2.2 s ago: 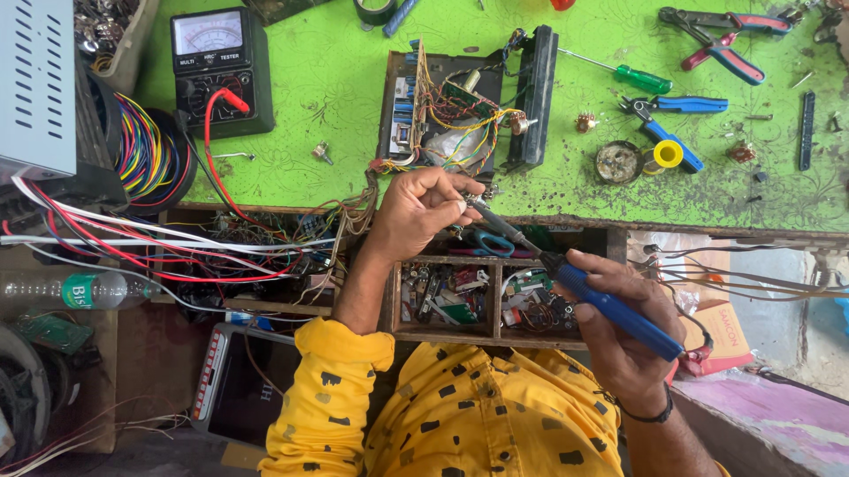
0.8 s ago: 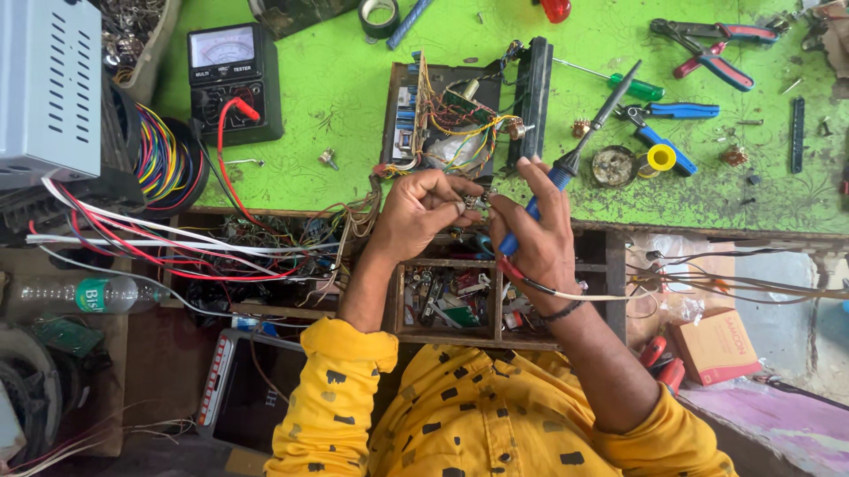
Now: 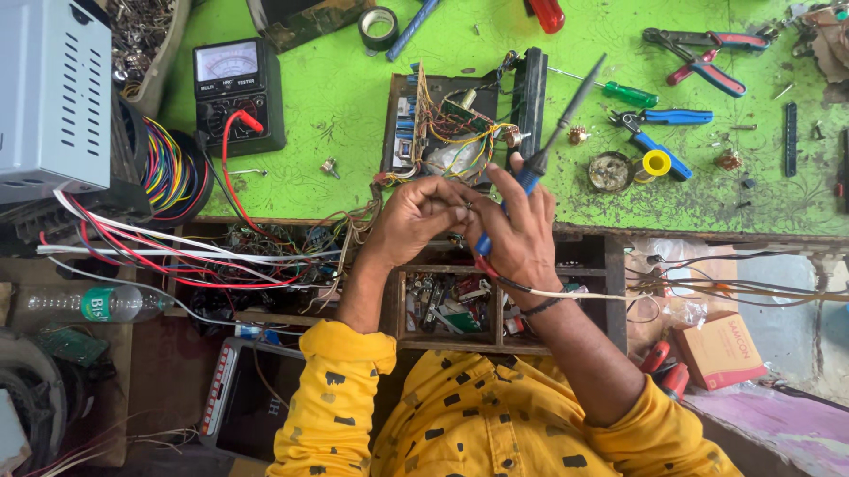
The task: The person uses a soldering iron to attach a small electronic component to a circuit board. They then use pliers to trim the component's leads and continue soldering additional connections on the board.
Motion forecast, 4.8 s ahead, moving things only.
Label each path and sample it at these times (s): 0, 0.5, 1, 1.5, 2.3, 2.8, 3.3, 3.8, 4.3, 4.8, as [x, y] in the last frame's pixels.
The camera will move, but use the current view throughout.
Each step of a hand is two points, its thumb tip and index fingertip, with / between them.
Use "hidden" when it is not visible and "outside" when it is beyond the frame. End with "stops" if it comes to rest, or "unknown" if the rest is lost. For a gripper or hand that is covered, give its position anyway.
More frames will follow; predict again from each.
blue soldering iron: [539, 159] [538, 160] [546, 164] [560, 166] [560, 169] [597, 266] [581, 304] [571, 303] stops
right hand: [478, 215]/[476, 198] [481, 222]/[472, 202] [477, 219]/[479, 202] [481, 222]/[484, 203] [488, 227]/[486, 209] [578, 301]/[602, 277] [583, 331]/[598, 317] [569, 326]/[584, 312] [563, 328]/[573, 315] [570, 332]/[582, 319]

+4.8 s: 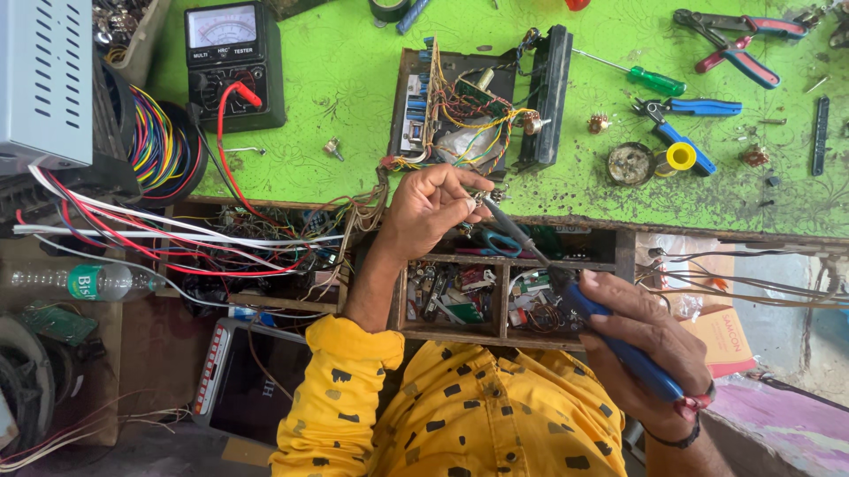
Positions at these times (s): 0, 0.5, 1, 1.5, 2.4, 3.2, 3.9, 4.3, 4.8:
blue soldering iron: [584, 305] [637, 288] [547, 154] [587, 128] [595, 150] [587, 167] [599, 156] [589, 163] [789, 247]
small silver potentiometer: [483, 197] [486, 198] [481, 195] [506, 193] hidden [516, 181] stops
left hand: [468, 202]/[459, 204] [468, 199]/[457, 204] [465, 194]/[453, 198] [479, 196]/[492, 176] [488, 200]/[478, 180] [485, 210]/[487, 192] [479, 195]/[478, 189] [484, 202]/[485, 194] [481, 210]/[482, 208]
right hand: [581, 329]/[596, 316] [590, 314]/[614, 312] [495, 217]/[495, 194] [532, 209]/[521, 186] [521, 194]/[519, 179] [508, 223]/[517, 205] [524, 208]/[522, 199] [510, 210]/[512, 199] [793, 268]/[819, 255]

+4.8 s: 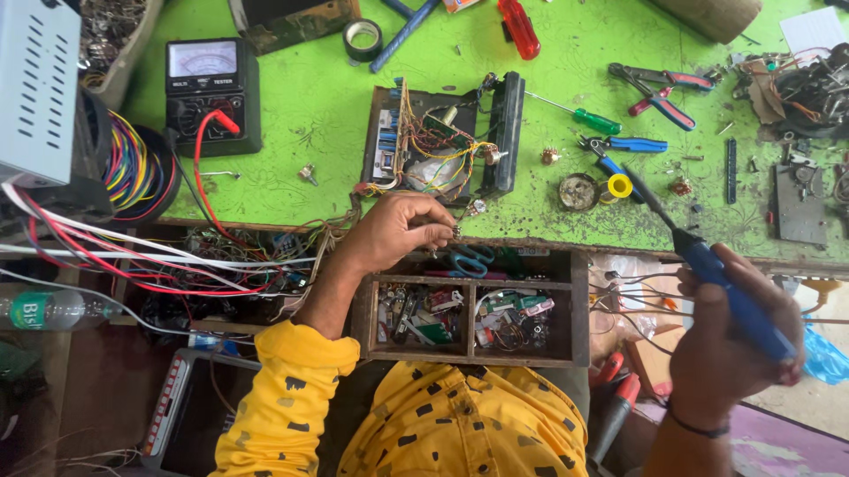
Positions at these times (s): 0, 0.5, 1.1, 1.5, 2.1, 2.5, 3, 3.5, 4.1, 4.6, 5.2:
blue soldering iron: [703, 262] [663, 257] [561, 290] [561, 287] [570, 288] [564, 282] [572, 290] [564, 288] [559, 288] [535, 306] [612, 170]
small metal potentiometer: [455, 232] [452, 225] [449, 230] [448, 229] [452, 229] [449, 228] [450, 230] [448, 230] [447, 230] [451, 223] [520, 190]
left hand: [446, 233]/[447, 231] [442, 231]/[445, 228] [442, 234]/[439, 233] [442, 234]/[439, 231] [443, 226]/[448, 219] [441, 228]/[443, 225] [440, 226]/[444, 224] [444, 226]/[447, 223] [443, 226]/[446, 223] [431, 212]/[435, 210] [421, 207]/[427, 208]
right hand: [707, 281]/[727, 268] [670, 274]/[683, 259] [580, 311]/[583, 295] [580, 305]/[585, 285] [598, 304]/[598, 290] [590, 300]/[591, 281] [601, 304]/[601, 287] [590, 304]/[591, 288] [584, 303]/[582, 288] [524, 278]/[526, 257] [530, 213]/[524, 193]

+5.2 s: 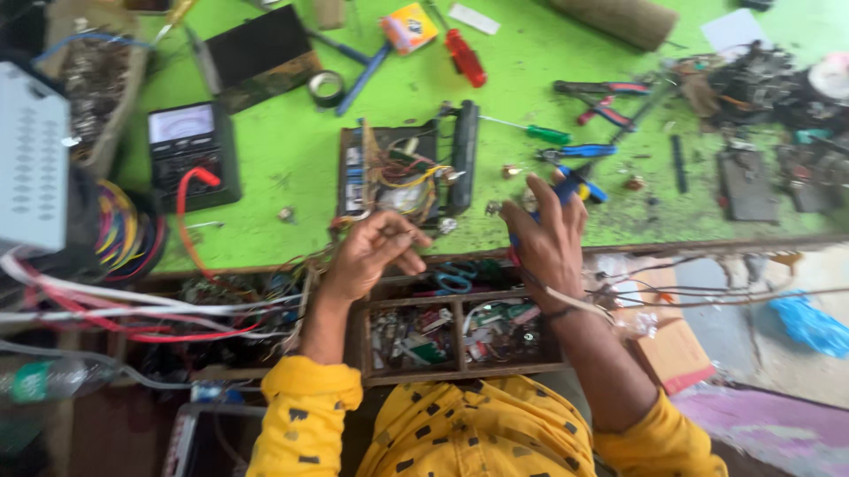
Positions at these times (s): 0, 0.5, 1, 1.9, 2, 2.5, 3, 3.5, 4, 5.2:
blue soldering iron: [577, 179] outside hidden hidden hidden hidden hidden hidden hidden hidden
small metal potentiometer: [494, 208] [503, 178] stops
blue-handled cutting pliers: [578, 162] [578, 162] [578, 162] [578, 162] [578, 162] [578, 162] [573, 153] [609, 121] [487, 287] [459, 283]
thin wire leads: [424, 236] [408, 231] [425, 239] [432, 241] [431, 241] [434, 244] [440, 240] [444, 242] [447, 251] [445, 254]
left hand: [405, 235]/[411, 235] [404, 243]/[406, 233] [425, 249]/[422, 248] [433, 252]/[429, 251] [434, 252]/[430, 252] [433, 251]/[433, 250] [441, 250]/[434, 244] [442, 254]/[439, 245] [443, 260]/[443, 250] [441, 263]/[440, 254]
right hand: [508, 228]/[499, 210] outside unknown

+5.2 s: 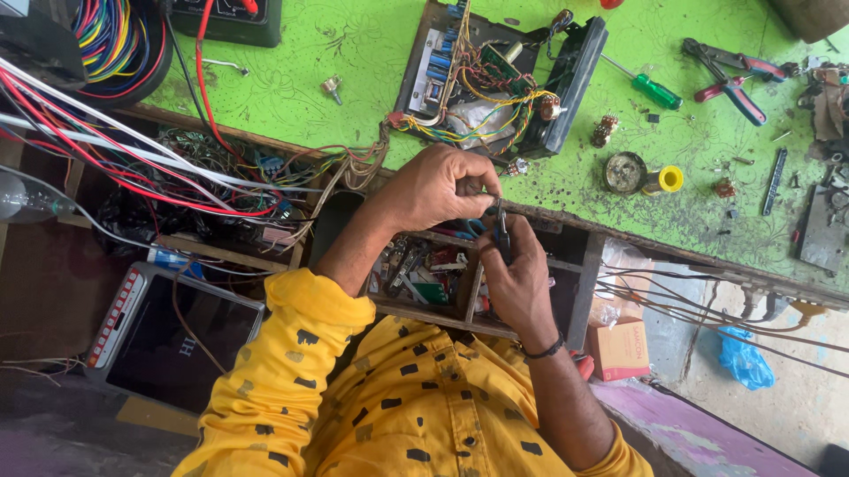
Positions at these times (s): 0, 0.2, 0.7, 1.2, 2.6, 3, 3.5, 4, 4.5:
right hand: [486, 241]/[487, 226] [486, 241]/[487, 228] [484, 239]/[485, 228] [490, 243]/[489, 233] [498, 237]/[512, 219] [494, 248]/[494, 231] [486, 240]/[488, 222] [485, 243]/[487, 237] [484, 244]/[487, 238]

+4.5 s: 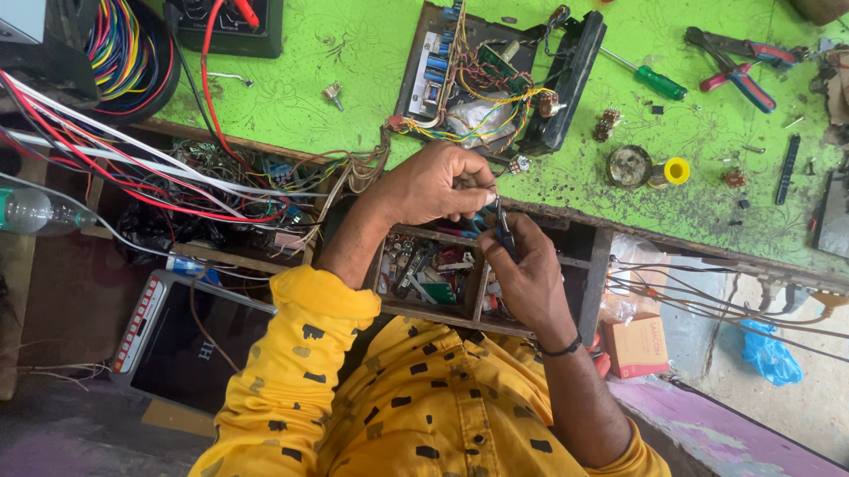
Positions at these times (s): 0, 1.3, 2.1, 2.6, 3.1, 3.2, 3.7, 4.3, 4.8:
blue-handled cutting pliers: [504, 232] [504, 233] [505, 236] [505, 236] [757, 165] stops
round flux tin: [629, 166] [629, 166] [629, 166] [629, 166] [629, 166] [629, 166] [632, 161] [517, 188] [509, 188]
thin wire leads: [496, 191] [496, 191] [496, 192] [496, 194] [498, 177] [496, 176] [498, 165] [498, 176] [492, 173]
left hand: [490, 201]/[485, 199] [493, 198]/[488, 202] [493, 201]/[486, 203] [494, 200]/[488, 205] [489, 183]/[498, 173] [489, 177]/[495, 169] [495, 173]/[489, 170] [492, 183]/[486, 180] [489, 177]/[481, 178]
right hand: [485, 241]/[488, 235] [488, 242]/[487, 236] [491, 247]/[492, 240] [489, 246]/[485, 242] [719, 161]/[768, 149] [711, 152]/[763, 135] [601, 178]/[653, 141] [498, 206]/[539, 159] [498, 212]/[530, 161]

